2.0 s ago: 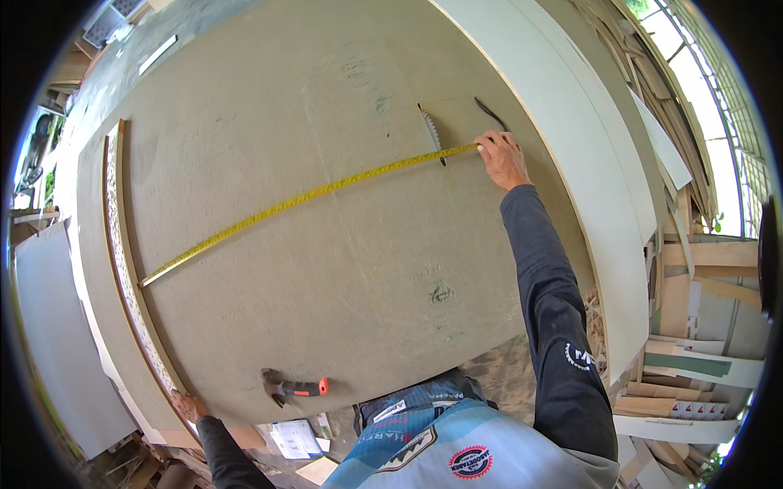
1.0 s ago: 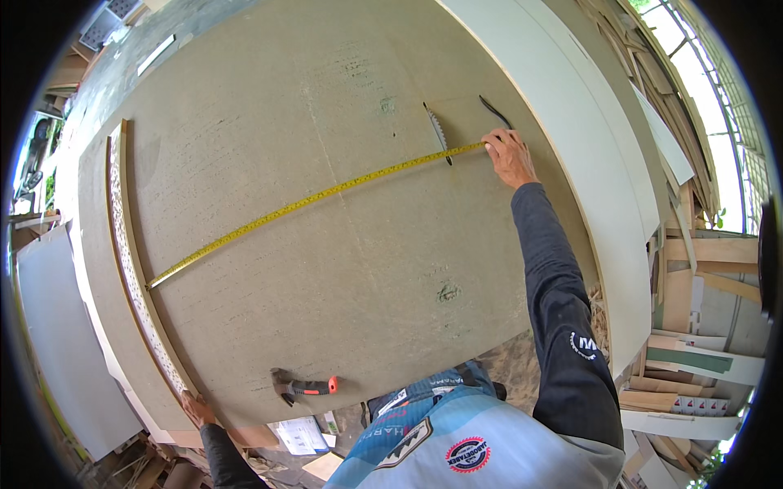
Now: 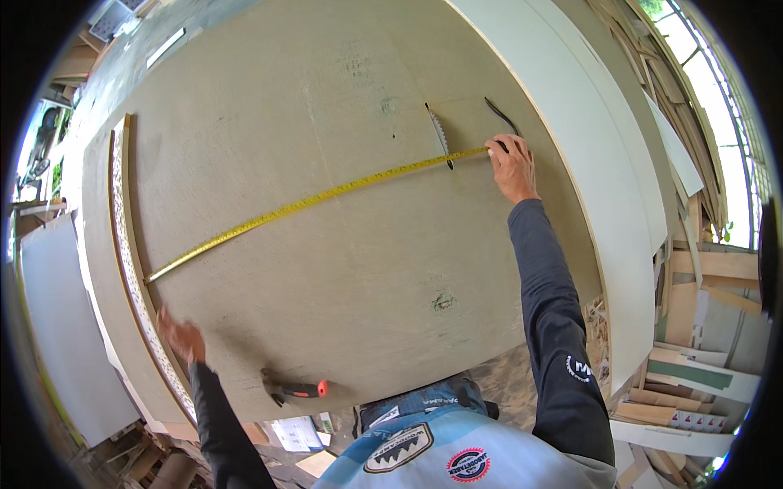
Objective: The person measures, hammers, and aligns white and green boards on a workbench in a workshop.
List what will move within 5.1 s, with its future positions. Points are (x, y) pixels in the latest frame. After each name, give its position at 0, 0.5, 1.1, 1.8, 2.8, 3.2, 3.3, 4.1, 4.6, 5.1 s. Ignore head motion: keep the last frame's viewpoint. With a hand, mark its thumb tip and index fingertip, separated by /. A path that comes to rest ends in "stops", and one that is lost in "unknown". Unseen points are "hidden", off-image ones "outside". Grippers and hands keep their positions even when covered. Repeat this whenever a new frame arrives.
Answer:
left hand: (181, 327)/(164, 311) (286, 202)/(283, 194) (281, 205)/(281, 203) (276, 207)/(273, 203) (277, 208)/(274, 204) (277, 208)/(273, 204) (277, 208)/(274, 205) (287, 206)/(284, 203) (290, 205)/(287, 200) (281, 207)/(279, 205)

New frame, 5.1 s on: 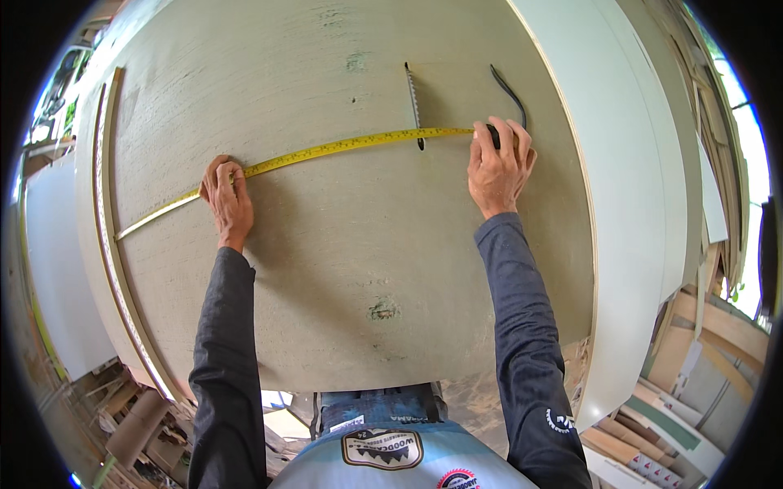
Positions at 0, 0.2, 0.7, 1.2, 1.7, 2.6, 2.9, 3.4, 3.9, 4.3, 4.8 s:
black tape measure with yellow blade: (493, 134) (492, 135) (491, 135) (491, 134) (495, 136) (313, 384) (210, 393) (158, 400) (148, 400) (122, 357) (116, 348)
claw hammer with black and orange handle: (206, 355) (206, 355) (206, 355) (206, 355) (206, 355) (206, 355) (206, 355) (206, 355) (206, 355) (213, 361) (208, 336)
long wooden guide strip with nail holes: (105, 240) (105, 240) (105, 240) (105, 240) (105, 240) (105, 240) (105, 240) (141, 258) (141, 227) stops
left hand: (238, 172)/(237, 168) (235, 171)/(235, 168) (235, 172)/(234, 169) (235, 172)/(233, 169) (238, 171)/(237, 168) (261, 340)/(258, 337) (211, 380)/(209, 371) (171, 376)/(175, 371) (150, 394)/(154, 385) (131, 346)/(121, 346) (137, 327)/(117, 318)
right hand: (480, 139)/(478, 128) (477, 139)/(477, 128) (476, 139)/(475, 128) (474, 138)/(475, 127) (480, 140)/(478, 129) (324, 356)/(327, 342) (217, 382)/(220, 369) (165, 394)/(166, 383) (150, 395)/(148, 383) (184, 363)/(177, 347) (188, 355)/(200, 347)

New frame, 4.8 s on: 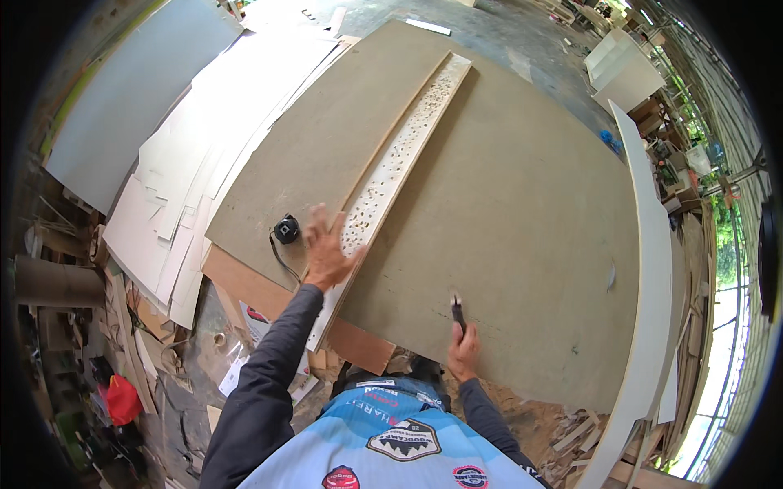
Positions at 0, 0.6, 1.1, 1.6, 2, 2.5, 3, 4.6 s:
claw hammer with black and orange handle: (459, 320) (396, 195) (387, 202) (400, 182) (433, 149) (413, 163) (416, 145) (449, 101)
right hand: (453, 324)/(458, 325) (383, 208)/(398, 205) (384, 214)/(399, 212) (399, 191)/(412, 200) (427, 157)/(436, 171) (416, 171)/(427, 170) (412, 157)/(425, 163) (445, 103)/(456, 113)

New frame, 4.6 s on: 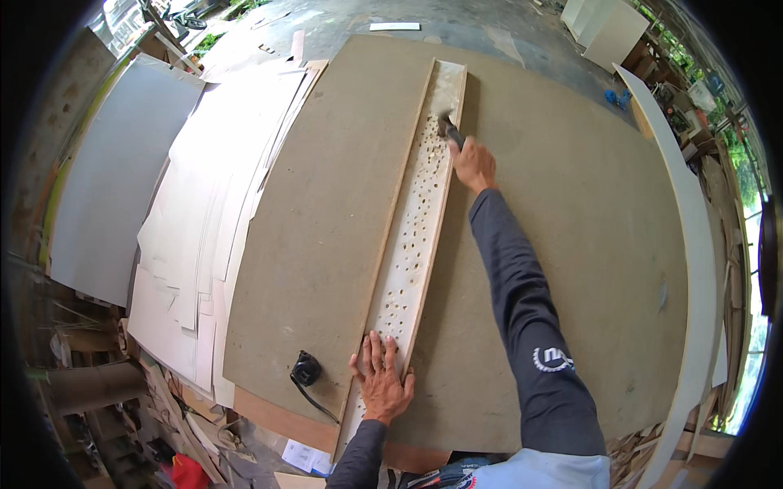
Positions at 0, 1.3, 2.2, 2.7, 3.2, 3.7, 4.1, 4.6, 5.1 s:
claw hammer with black and orange handle: (454, 134) (423, 404) (380, 415) (359, 405) (371, 414) stops
long wide white board: (700, 257) (700, 257) (700, 257) (700, 257) (700, 257) (700, 257) (700, 257) (665, 391) (668, 405)
left hand: (410, 374)/(387, 338) (405, 388)/(388, 366) (389, 428)/(377, 414) (372, 432)/(358, 413) (348, 402)/(334, 390) (566, 418)/(573, 411) (625, 434)/(623, 429) (638, 413)/(632, 405) (627, 431)/(624, 421)
right hand: (450, 142)/(467, 148) (423, 398)/(433, 391) (384, 401)/(401, 390) (355, 413)/(357, 393) (544, 433)/(543, 428) (591, 476)/(587, 475) (618, 487)/(618, 487) (625, 484)/(624, 484) (642, 469)/(636, 469)

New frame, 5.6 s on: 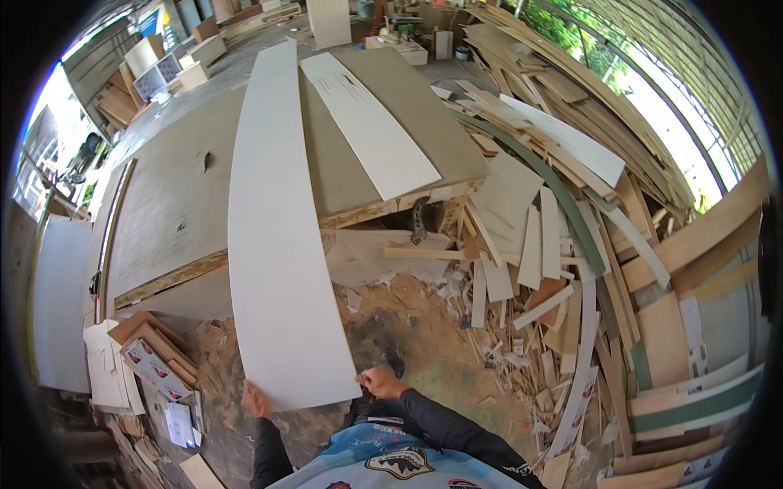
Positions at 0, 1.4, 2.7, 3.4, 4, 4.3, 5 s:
long wide white board: (272, 214) (255, 186) (265, 213) (271, 208) (358, 168) (361, 159) (357, 171)
shorter white board with dark scratches: (367, 125) (392, 174) (513, 188) stops
left hand: (246, 380)/(257, 387) (281, 412)/(282, 409) (308, 400)/(326, 394) (266, 403)/(246, 410) (420, 359)/(423, 351) (390, 314)/(394, 313) (306, 200)/(309, 204)
right hand: (354, 379)/(366, 385) (470, 233)/(480, 243) (561, 244)/(567, 244) (333, 358)/(339, 351) (499, 254)/(501, 257) (516, 259)/(528, 253) (505, 301)/(504, 322)

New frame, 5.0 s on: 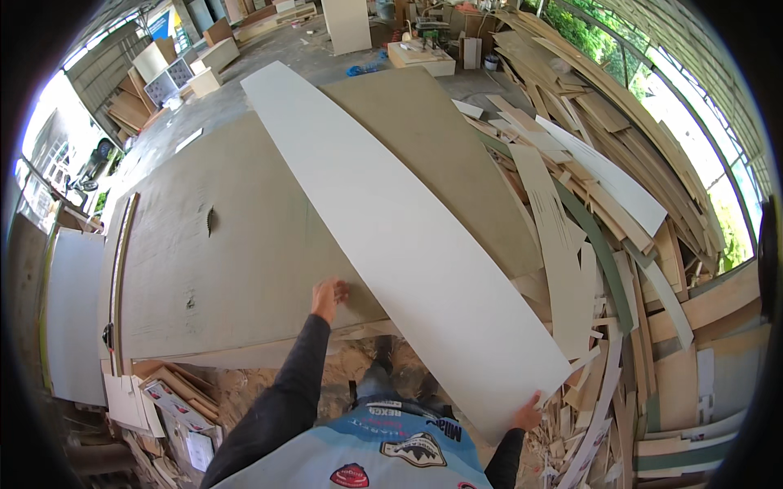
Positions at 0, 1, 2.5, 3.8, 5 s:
long wide white board: (391, 232) (403, 235) (388, 214) (318, 326) (261, 302)
left hand: (334, 277)/(337, 279) (349, 237)/(344, 246) (322, 210)/(326, 221) (255, 399)/(278, 386) (234, 347)/(248, 348)
right hand: (537, 392)/(532, 404) (499, 422)/(496, 405) (533, 405)/(513, 399) (549, 285)/(543, 293) (463, 285)/(469, 291)

